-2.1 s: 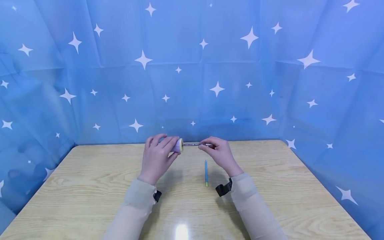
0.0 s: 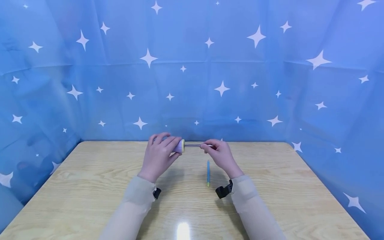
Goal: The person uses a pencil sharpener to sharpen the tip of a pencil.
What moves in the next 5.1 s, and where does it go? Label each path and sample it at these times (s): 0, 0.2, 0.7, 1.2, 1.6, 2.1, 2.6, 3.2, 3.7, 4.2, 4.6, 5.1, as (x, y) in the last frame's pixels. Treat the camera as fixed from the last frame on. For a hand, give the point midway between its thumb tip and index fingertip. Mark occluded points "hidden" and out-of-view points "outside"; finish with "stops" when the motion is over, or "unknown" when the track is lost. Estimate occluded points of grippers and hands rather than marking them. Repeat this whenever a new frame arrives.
purple and yellow pencil sharpener: (178, 146) (179, 146) (177, 146) (164, 138) (166, 139) (168, 140) stops
black pencil: (197, 145) (198, 147) (197, 147) (205, 138) (205, 138) (207, 135) (209, 135) (210, 138) (216, 144) (222, 153) (221, 162) (219, 167)
left hand: (185, 147) (186, 148) (185, 147) (170, 139) (172, 140) (174, 141) unknown
right hand: (206, 146) (208, 148) (208, 149) (221, 142) (220, 143) (222, 141) (222, 137) (222, 140) (227, 144) (232, 153) (232, 169) (229, 171)

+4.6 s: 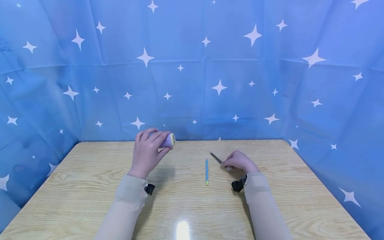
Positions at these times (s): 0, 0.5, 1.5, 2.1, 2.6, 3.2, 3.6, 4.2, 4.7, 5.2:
purple and yellow pencil sharpener: (169, 140) (168, 140) (168, 140) (169, 141) (167, 140) (167, 140) (167, 142) (171, 144) (174, 145) (177, 147)
black pencil: (220, 161) (216, 165) (219, 169) stops
blue pencil: (207, 171) (207, 171) (207, 172) (208, 173) (210, 156) (210, 147) (208, 146) (203, 146) (199, 147) (198, 148)
left hand: (175, 141) (174, 141) (174, 141) (176, 142) (173, 141) (173, 141) (174, 143) (178, 146) (181, 147) (184, 148)
right hand: (230, 167) (227, 169) (215, 168) (215, 171) (213, 156) (215, 149) (213, 146) (208, 146) (204, 147) (202, 148)

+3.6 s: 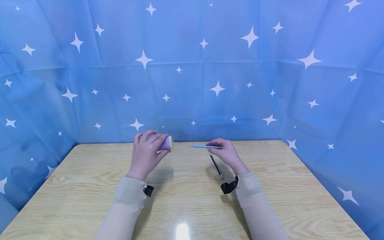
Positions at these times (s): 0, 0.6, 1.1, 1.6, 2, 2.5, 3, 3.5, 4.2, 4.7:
purple and yellow pencil sharpener: (166, 143) (170, 145) (173, 146) (175, 147) (177, 149) (179, 149) (176, 148) stops
blue pencil: (207, 147) (202, 147) (198, 147) (197, 148) (195, 149) (194, 150) (193, 147) (194, 149) (194, 146) (194, 145)
left hand: (173, 144) (177, 146) (180, 147) (183, 149) (184, 149) (186, 150) (183, 149) stops
right hand: (212, 147) (207, 147) (203, 148) (201, 148) (199, 149) (197, 150) (198, 146) (201, 149) stops

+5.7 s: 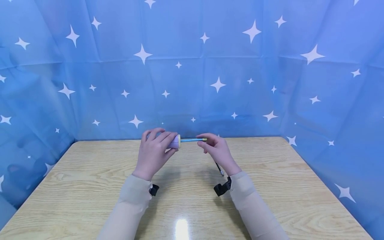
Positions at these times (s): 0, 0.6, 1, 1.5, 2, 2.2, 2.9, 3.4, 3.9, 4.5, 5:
right hand: (202, 140) (206, 143) (204, 143) (208, 147) (203, 141) (205, 142) (206, 143) (202, 142) (206, 141) (210, 143) (204, 141)

